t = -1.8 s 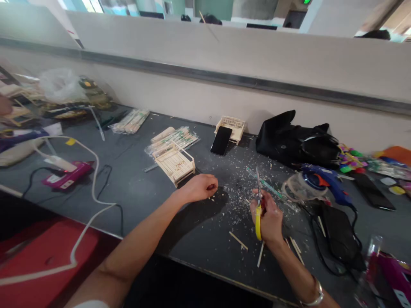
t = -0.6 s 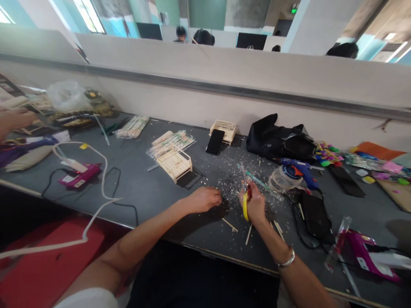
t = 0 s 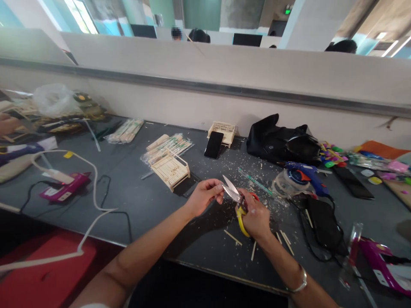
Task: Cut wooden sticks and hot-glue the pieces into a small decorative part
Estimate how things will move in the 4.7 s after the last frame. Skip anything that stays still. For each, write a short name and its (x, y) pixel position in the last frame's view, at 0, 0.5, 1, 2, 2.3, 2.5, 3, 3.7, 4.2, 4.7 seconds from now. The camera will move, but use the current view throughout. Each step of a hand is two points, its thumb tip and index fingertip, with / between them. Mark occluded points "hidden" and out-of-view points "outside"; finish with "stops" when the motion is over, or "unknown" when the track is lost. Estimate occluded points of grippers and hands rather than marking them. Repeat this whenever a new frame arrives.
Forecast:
scissors with yellow and red handles: (240, 204) (237, 206) (236, 206) (258, 197) (258, 196) (257, 196) (255, 197) (255, 196) (261, 195) (263, 195)
tiny wooden stick piece: (222, 187) (219, 190) (220, 191) (207, 191) hidden hidden hidden hidden hidden hidden
left hand: (226, 187)/(223, 190) (225, 190)/(221, 194) (224, 190)/(220, 196) (202, 193)/(206, 195) (207, 190)/(211, 192) (219, 198)/(220, 199) (199, 180)/(204, 182) (196, 175)/(202, 176) (208, 192)/(210, 197) (228, 198)/(235, 199)
right hand: (240, 205)/(236, 191) (238, 208)/(234, 194) (241, 210)/(234, 193) (251, 196)/(249, 189) (250, 196)/(248, 190) (249, 195)/(248, 189) (249, 196)/(247, 190) (248, 196)/(246, 189) (251, 194)/(251, 189) (253, 193)/(251, 187)

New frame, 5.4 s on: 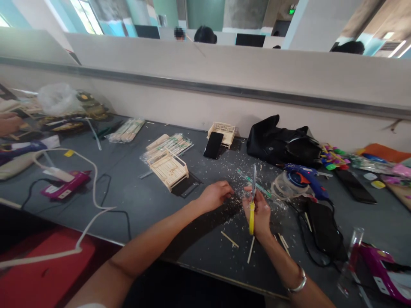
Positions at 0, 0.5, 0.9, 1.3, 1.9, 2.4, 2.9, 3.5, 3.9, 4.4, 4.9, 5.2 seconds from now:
scissors with yellow and red handles: (253, 198) (249, 203) (239, 204) (239, 205) (238, 206) (245, 201) (239, 204) (236, 207) (235, 210) (251, 200) (266, 197) (264, 195)
tiny wooden stick piece: (232, 194) (231, 191) (226, 184) (225, 187) (224, 187) (224, 182) (224, 185) (223, 189) (224, 191) (219, 187) (208, 197) hidden
left hand: (228, 194)/(232, 197) (234, 188)/(231, 193) (228, 184)/(225, 190) (228, 187)/(225, 192) (228, 187)/(225, 191) (227, 182)/(224, 186) (228, 185)/(225, 187) (228, 189)/(224, 190) (229, 190)/(223, 192) (219, 189)/(218, 190) (206, 192)/(205, 196) (226, 194)/(226, 197)
right hand: (246, 197)/(243, 190) (244, 199)/(243, 191) (241, 204)/(237, 190) (242, 206)/(236, 189) (243, 212)/(235, 194) (245, 200)/(242, 192) (243, 206)/(238, 192) (238, 207)/(234, 193) (238, 209)/(233, 196) (250, 197)/(247, 190) (258, 194)/(256, 188) (257, 194)/(255, 188)

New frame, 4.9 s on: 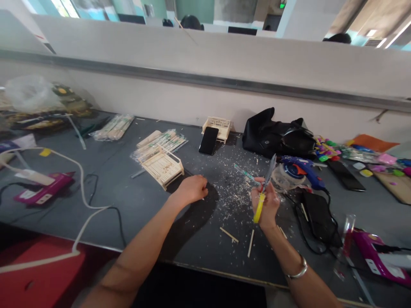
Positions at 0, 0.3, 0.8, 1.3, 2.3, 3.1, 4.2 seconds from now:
scissors with yellow and red handles: (264, 190) (262, 189) (248, 190) (237, 198) (237, 204) (235, 206) (235, 203)
tiny wooden stick piece: hidden hidden (234, 188) (220, 181) (222, 184) stops
left hand: (203, 189)/(201, 193) (223, 190)/(223, 193) (231, 189)/(233, 192) (224, 182)/(220, 181) (223, 185)/(223, 190) (226, 187)/(224, 193) (229, 186)/(225, 193)
right hand: (256, 188)/(254, 182) (254, 188)/(252, 182) (245, 190)/(243, 182) (236, 198)/(232, 185) (237, 207)/(228, 191) stops

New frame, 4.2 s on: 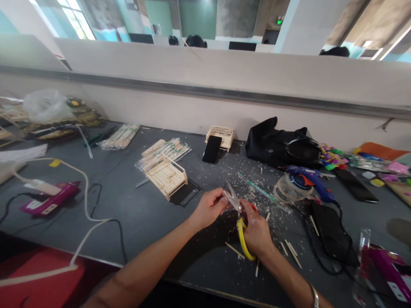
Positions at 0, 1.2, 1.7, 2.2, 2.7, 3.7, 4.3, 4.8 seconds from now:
scissors with yellow and red handles: (240, 214) (241, 212) (242, 215) (243, 213) (243, 212) (242, 212) (247, 209) (243, 212)
right hand: (242, 222)/(234, 202) (243, 212)/(238, 196) (245, 217)/(236, 205) (244, 211)/(239, 198) (243, 211)/(239, 194) (248, 213)/(242, 190) (247, 208)/(243, 199) (247, 211)/(241, 195)

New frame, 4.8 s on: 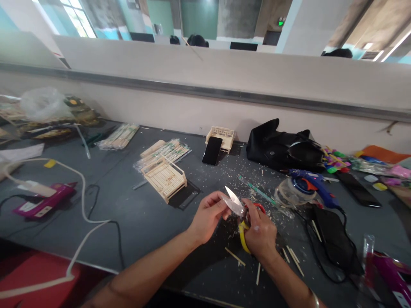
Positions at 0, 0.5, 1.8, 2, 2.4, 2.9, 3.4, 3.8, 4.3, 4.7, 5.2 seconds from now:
left hand: (232, 200)/(228, 205) (233, 202)/(229, 207) (229, 193)/(226, 197) (231, 196)/(227, 199) (231, 198)/(227, 200) (231, 198)/(227, 201) (231, 200)/(227, 204) (231, 202)/(227, 206) (232, 201)/(229, 207) (232, 201)/(228, 210) (228, 194)/(226, 201)
right hand: (248, 215)/(241, 199) (245, 214)/(240, 196) (246, 215)/(239, 204) (248, 219)/(239, 203) (247, 216)/(239, 200) (246, 215)/(239, 202) (244, 216)/(239, 202) (247, 216)/(240, 200) (245, 217)/(239, 203) (248, 216)/(239, 208) (244, 214)/(239, 204)

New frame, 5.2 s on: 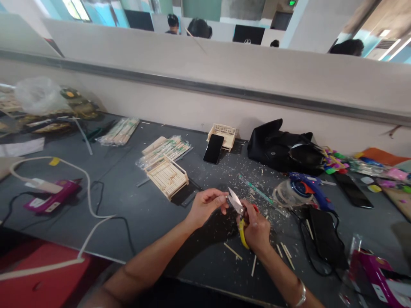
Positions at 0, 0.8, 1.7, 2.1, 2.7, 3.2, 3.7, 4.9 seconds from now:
scissors with yellow and red handles: (241, 215) (240, 213) (240, 213) (239, 215) (243, 216) (239, 217) (239, 217) (251, 209)
tiny wooden stick piece: (227, 197) (229, 203) (227, 202) (228, 201) (226, 198) (226, 203) (226, 203) (218, 190)
left hand: (229, 197)/(227, 202) (233, 202)/(229, 207) (232, 203)/(227, 208) (232, 202)/(227, 207) (230, 199)/(226, 200) (233, 205)/(227, 203) (234, 207)/(227, 206) (219, 192)/(219, 195)

